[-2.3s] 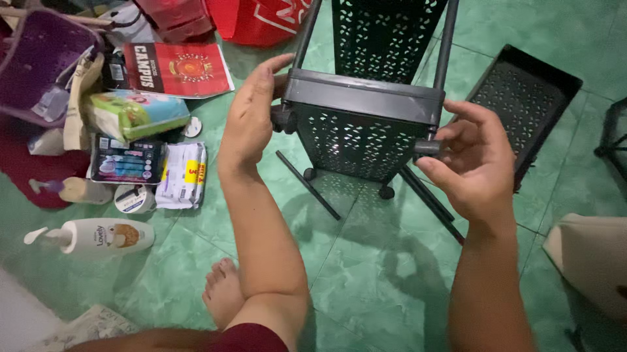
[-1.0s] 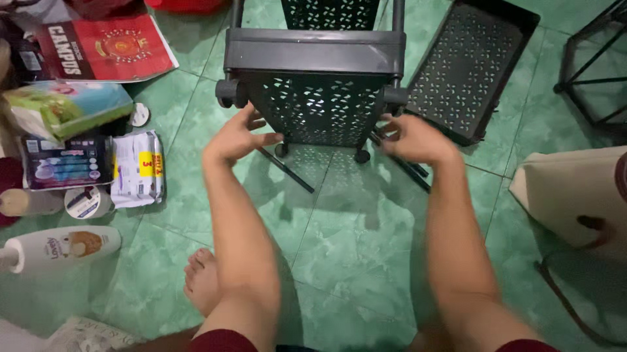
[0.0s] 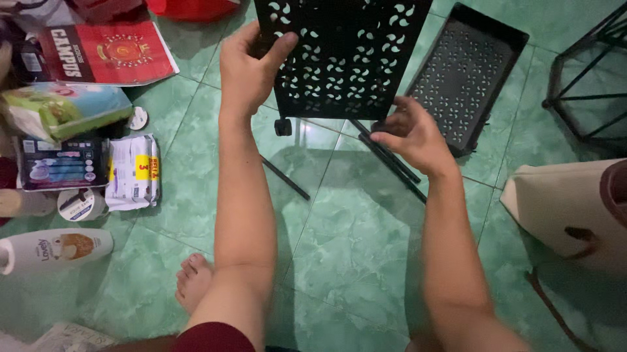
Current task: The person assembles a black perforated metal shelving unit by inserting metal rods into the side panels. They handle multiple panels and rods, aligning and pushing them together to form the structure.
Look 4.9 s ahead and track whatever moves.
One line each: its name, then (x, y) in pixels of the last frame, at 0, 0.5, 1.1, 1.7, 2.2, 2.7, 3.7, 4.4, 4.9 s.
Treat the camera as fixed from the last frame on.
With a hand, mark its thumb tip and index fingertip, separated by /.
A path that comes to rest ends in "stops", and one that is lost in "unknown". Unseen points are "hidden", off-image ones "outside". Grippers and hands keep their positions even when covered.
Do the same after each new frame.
black wheeled shelving cart: (338, 44) (337, 45) (337, 46) (335, 46) (331, 42) (349, 46) (337, 32) (337, 27) (341, 29)
left hand: (293, 37)/(287, 30) (288, 33)/(282, 30) (288, 25)/(281, 25) (289, 43)/(284, 36) (288, 52)/(282, 41) (297, 95)/(285, 37) (334, 73)/(341, 58) (348, 89)/(349, 81) (343, 94)/(345, 83)
right hand: (375, 140)/(393, 100) (376, 136)/(388, 103) (376, 143)/(382, 92) (374, 132)/(382, 99) (361, 142)/(378, 101) (376, 100)/(397, 52) (364, 80)/(352, 75) (361, 93)/(345, 92) (367, 97)/(353, 98)

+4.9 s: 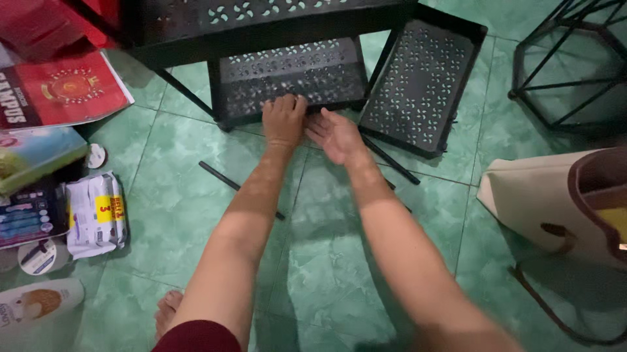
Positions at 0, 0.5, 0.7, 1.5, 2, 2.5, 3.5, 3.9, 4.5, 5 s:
black wheeled shelving cart: (284, 44) (273, 28) (273, 28) (275, 22) (276, 17) (276, 17) (278, 17) (269, 14) (317, 12) outside
left hand: (300, 107)/(300, 96) (198, 104)/(166, 102) (187, 83)/(172, 67) (194, 74)/(190, 60) (190, 70)/(189, 59) (191, 68)/(189, 57) (195, 71)/(192, 58) (186, 71)/(180, 60) (241, 84)/(231, 72) (202, 69)/(168, 45)
right hand: (325, 107)/(312, 109) (387, 64)/(411, 39) (378, 47)/(385, 38) (378, 43)/(373, 48) (376, 41)/(377, 39) (377, 43)/(374, 44) (375, 52)/(377, 55) (366, 53)/(375, 43) (399, 56)/(411, 40) (371, 72)/(386, 51)

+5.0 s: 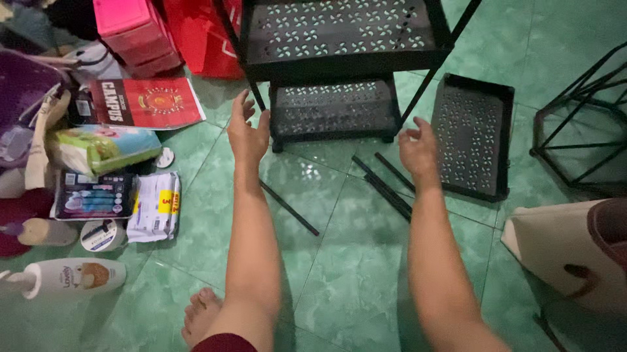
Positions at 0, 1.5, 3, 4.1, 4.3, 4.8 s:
black perforated tray: (470, 137) (470, 137) (470, 137) (452, 136) (451, 129) (489, 101)
black metal rod: (383, 184) (383, 184) (393, 158) (491, 130) (498, 125) (569, 68)
left hand: (268, 114)/(246, 93) (282, 118)/(262, 98) (361, 110)/(368, 134) (435, 136)/(436, 120) (428, 149)/(430, 134) (454, 123)/(455, 107)
right hand: (403, 133)/(417, 118) (396, 132)/(402, 124) (356, 164)/(354, 152) (469, 175)/(475, 173) (475, 163)/(481, 159) (516, 146)/(524, 146)

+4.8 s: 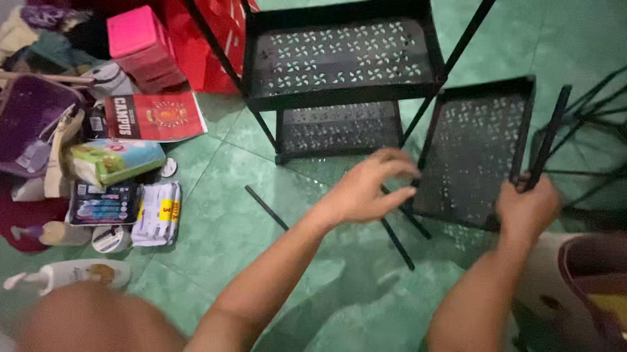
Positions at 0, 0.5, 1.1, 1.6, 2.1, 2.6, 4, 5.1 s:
black perforated tray: (474, 152) outside hidden hidden hidden hidden hidden hidden
black metal rod: (549, 139) (614, 190) hidden hidden hidden hidden hidden hidden
left hand: (412, 196)/(417, 177) (543, 251)/(543, 206) unknown
right hand: (513, 189)/(521, 190) (558, 242)/(600, 235) unknown

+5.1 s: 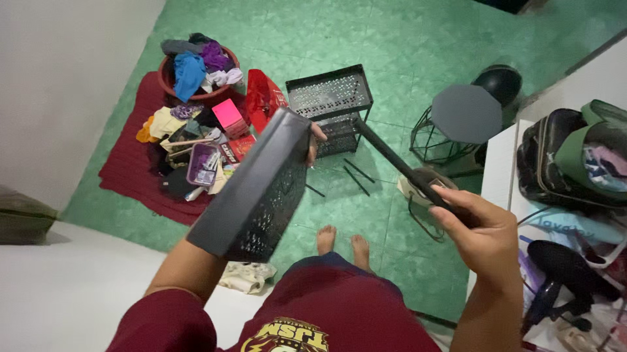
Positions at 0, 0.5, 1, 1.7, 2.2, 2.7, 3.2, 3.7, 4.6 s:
black perforated tray: (260, 188) (274, 186) (316, 163) (323, 142) (331, 138) (350, 136) (316, 154) (305, 161) (361, 128)
black metal rod: (407, 171) (395, 169) (415, 152) (449, 125) (446, 133) (450, 131) (405, 124) (359, 155) (384, 194)
left hand: (266, 149)/(327, 140) (286, 135)/(344, 117) (301, 100)/(309, 86) (261, 92)/(256, 88) (242, 97)/(255, 110) (326, 152)/(308, 139) (358, 195)/(357, 177) (317, 145)/(288, 122) (329, 153)/(311, 106)
right hand: (435, 214)/(437, 191) (429, 212)/(425, 189) (444, 202)/(444, 183) (430, 175)/(432, 178) (438, 189)/(430, 173) (394, 178)/(411, 166) (358, 161)/(373, 159) (387, 195)/(374, 185) (416, 236)/(414, 212)

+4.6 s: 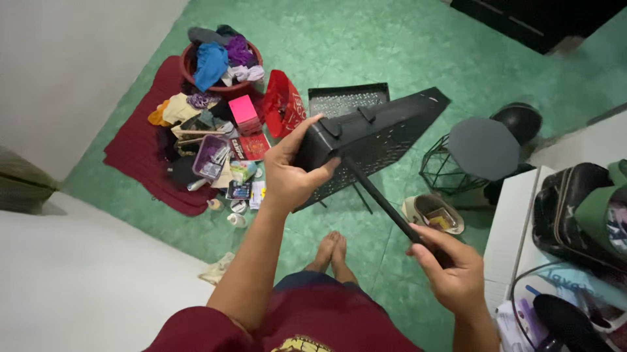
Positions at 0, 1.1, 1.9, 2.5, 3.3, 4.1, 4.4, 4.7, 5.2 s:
black perforated tray: (367, 142) (340, 132) (325, 136) (318, 145) (317, 135) (322, 133) (320, 132) (316, 135) (324, 140)
black metal rod: (387, 207) (386, 207) (367, 201) (357, 201) (356, 211) (346, 202) (345, 201) (348, 199) (354, 209)
left hand: (335, 165)/(321, 119) (331, 165)/(319, 116) (322, 166)/(315, 114) (321, 171)/(319, 123) (310, 164)/(303, 115) (307, 168)/(303, 120) (306, 167)/(301, 118) (308, 168)/(302, 119) (316, 169)/(313, 118)
right hand: (416, 250)/(415, 226) (411, 244)/(413, 220) (400, 243)/(386, 229) (380, 239)/(372, 242) (386, 233)/(369, 252) (371, 241)/(375, 265) (366, 239)/(370, 259) (370, 237)/(374, 250) (380, 242)/(381, 270)

